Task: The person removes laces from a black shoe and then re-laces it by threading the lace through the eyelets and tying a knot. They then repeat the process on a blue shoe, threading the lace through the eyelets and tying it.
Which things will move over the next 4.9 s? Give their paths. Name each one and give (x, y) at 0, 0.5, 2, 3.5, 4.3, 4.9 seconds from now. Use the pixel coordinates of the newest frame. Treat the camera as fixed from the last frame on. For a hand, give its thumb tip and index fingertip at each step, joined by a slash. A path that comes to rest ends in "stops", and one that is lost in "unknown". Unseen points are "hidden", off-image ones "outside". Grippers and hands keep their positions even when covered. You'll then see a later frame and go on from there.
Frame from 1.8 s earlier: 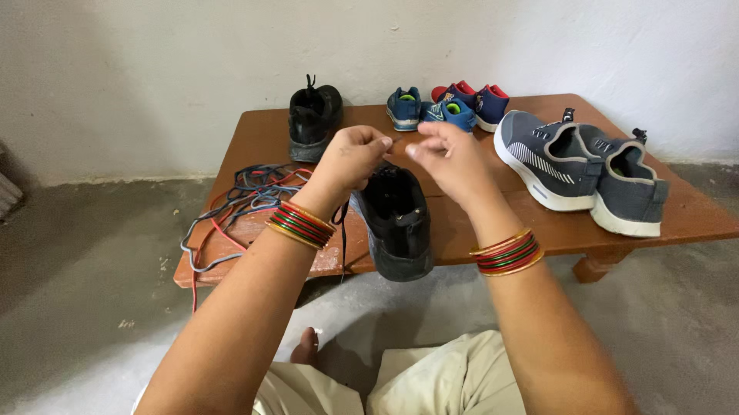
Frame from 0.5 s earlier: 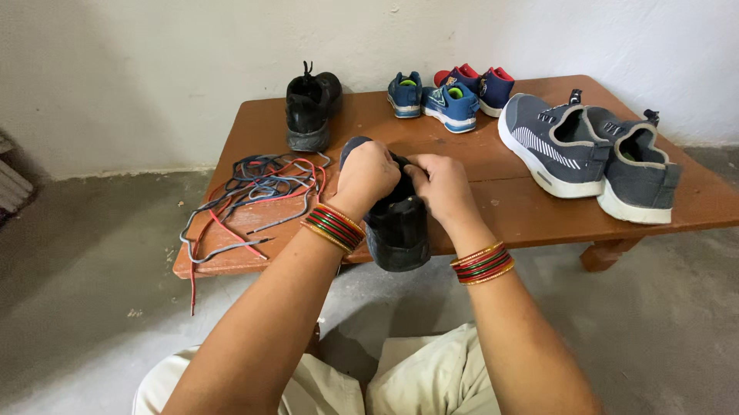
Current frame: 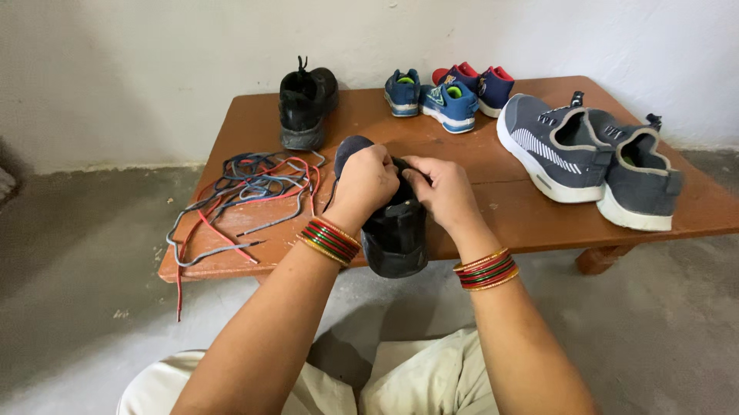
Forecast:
black shoelace: (398, 166) (396, 167) (395, 168) (371, 164) (399, 164) (404, 155)
left hand: (390, 163)/(387, 166) (392, 159)/(387, 162) (383, 165)/(386, 169) (363, 154)/(358, 157) (384, 166)/(368, 177) (388, 162)/(375, 179)
right hand: (407, 173)/(403, 159) (404, 176)/(399, 165) (400, 176)/(393, 169) (393, 173)/(384, 166) (411, 156)/(410, 159) (392, 160)/(387, 169)

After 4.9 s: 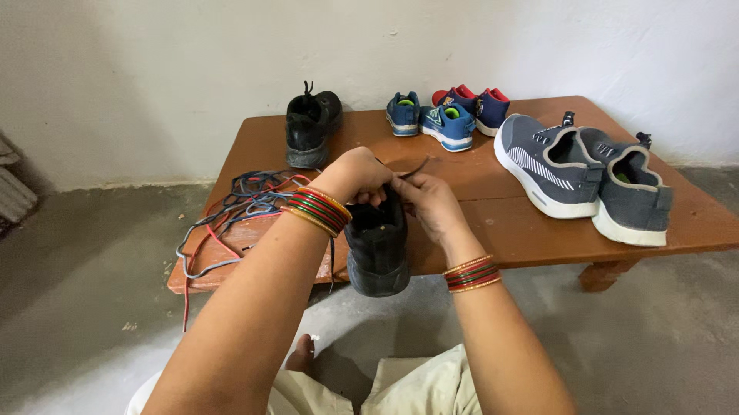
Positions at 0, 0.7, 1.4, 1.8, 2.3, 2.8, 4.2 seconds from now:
black shoe with grey sole: (376, 233) (379, 234) (380, 232) (380, 232) (387, 226) (378, 219) (381, 143)
black shoelace: (406, 174) (438, 175) (354, 194) (372, 187) (375, 181) (381, 165) (385, 169)
left hand: (392, 181)/(379, 197) (391, 184)/(381, 196) (349, 188)/(347, 201) (349, 187)/(344, 206) (338, 181)/(333, 200) (329, 150)/(327, 172) (361, 208)/(334, 202)
right hand: (395, 179)/(390, 187) (479, 154)/(467, 165) (367, 183)/(377, 182) (401, 162)/(402, 168) (436, 158)/(451, 173) (440, 144)/(453, 159) (400, 202)/(420, 160)

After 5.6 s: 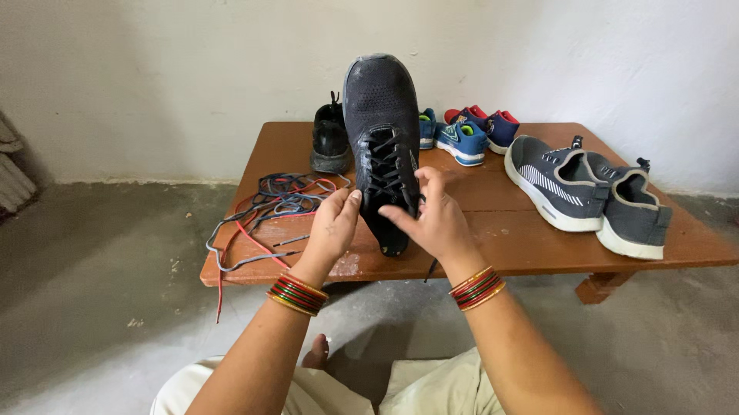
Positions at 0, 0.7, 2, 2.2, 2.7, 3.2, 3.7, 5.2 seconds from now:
black shoe with grey sole: (383, 148) (368, 149) (411, 212) (418, 221) stops
black shoelace: (382, 167) (377, 162) (408, 177) (398, 174) (398, 178) (426, 155) (431, 149) (402, 152)
left hand: (357, 193)/(362, 207) (350, 195)/(341, 212) (383, 194)/(366, 204) (373, 202)/(363, 206) (338, 135)/(332, 154) (441, 112)/(435, 128) (443, 134)/(444, 134) (414, 141)/(418, 135)
right hand: (391, 204)/(419, 173) (407, 192)/(423, 180) (429, 187)/(444, 200) (427, 187)/(447, 205) (486, 145)/(494, 153) (451, 89)/(452, 100) (456, 117)/(455, 104) (422, 160)/(413, 141)

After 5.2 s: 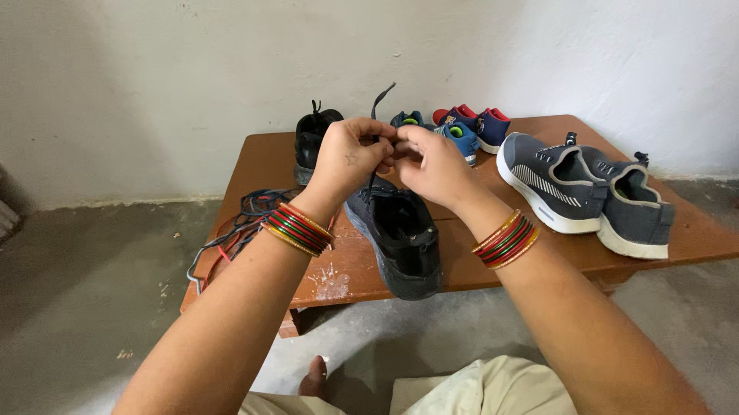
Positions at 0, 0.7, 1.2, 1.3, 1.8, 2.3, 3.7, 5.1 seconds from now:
black shoelace: (376, 156) (385, 185) (413, 175) (412, 156) (394, 152) (394, 188) (387, 158) (374, 180)
left hand: (389, 143)/(393, 136) (336, 151)/(341, 132) (336, 153)/(341, 140) (362, 154)/(367, 139) (399, 170)/(397, 169) (331, 188)/(331, 190) (389, 153)/(390, 146) (365, 162)/(367, 173)
right hand: (397, 163)/(386, 142) (429, 145)/(423, 128) (443, 125)/(435, 130) (433, 119)/(424, 123) (399, 131)/(389, 132) (480, 105)/(469, 117) (401, 144)/(396, 139) (386, 174)/(400, 173)

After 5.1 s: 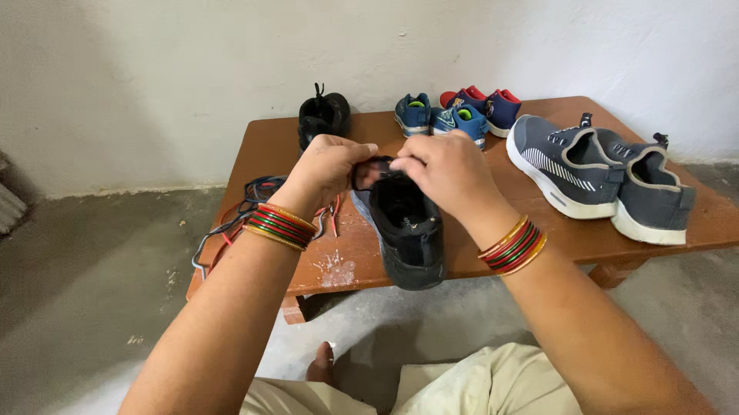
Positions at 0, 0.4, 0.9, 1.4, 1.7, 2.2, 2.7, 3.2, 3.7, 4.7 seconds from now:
black shoe with grey sole: (402, 225) (402, 225) (402, 225) (402, 225) (402, 225) (402, 225) (402, 225) (402, 225) (390, 211) (374, 228)
black shoelace: (381, 167) (387, 177) (385, 185) (388, 184) (390, 181) (386, 182) (392, 172) (389, 167) (390, 172) (376, 180)
left hand: (372, 148)/(373, 161) (343, 171)/(341, 172) (346, 209)/(342, 206) (359, 211)/(345, 223) (371, 196)/(368, 194) (349, 187)/(349, 191) (375, 159)/(381, 155) (377, 167)/(385, 154) (376, 180)/(373, 175) (345, 174)/(346, 183)
right hand: (394, 161)/(408, 160) (462, 150)/(470, 157) (454, 183)/(450, 163) (410, 188)/(413, 178) (418, 177)/(421, 177) (433, 185)/(428, 183) (422, 176)/(422, 172) (410, 169)/(400, 153) (405, 146)/(403, 146) (395, 180)/(391, 170)

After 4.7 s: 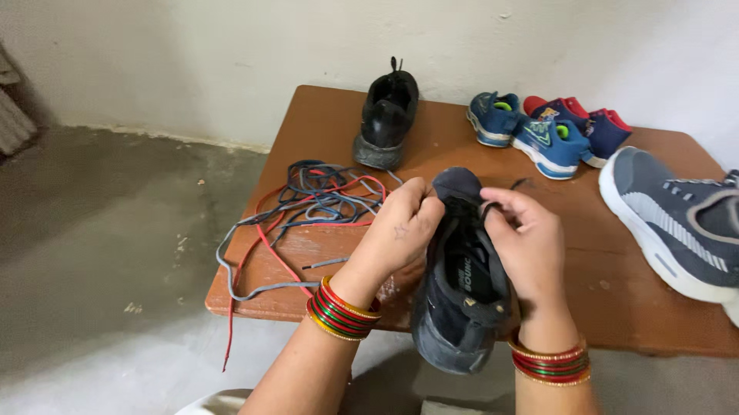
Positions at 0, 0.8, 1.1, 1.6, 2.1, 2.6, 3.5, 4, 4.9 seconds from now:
black shoe with grey sole: (462, 274) (457, 291) stops
black shoelace: (468, 210) (474, 205) (484, 201) (473, 204) (471, 217) (472, 213) (470, 221) (481, 220) (453, 210)
left hand: (434, 196)/(429, 205) (464, 200)/(476, 193) (465, 199)/(478, 187) (464, 212)/(463, 199) (462, 204)/(452, 201) (460, 218)/(450, 216) (468, 217)/(455, 217) (478, 222)/(464, 215) (448, 196)/(432, 196)
right hand: (490, 213)/(484, 198) (520, 203)/(495, 208) (516, 208)/(491, 199) (491, 199)/(496, 193) (483, 219)/(461, 206) (484, 191)/(479, 188) (487, 229)/(473, 220) (499, 222)/(498, 225) (464, 224)/(476, 221)

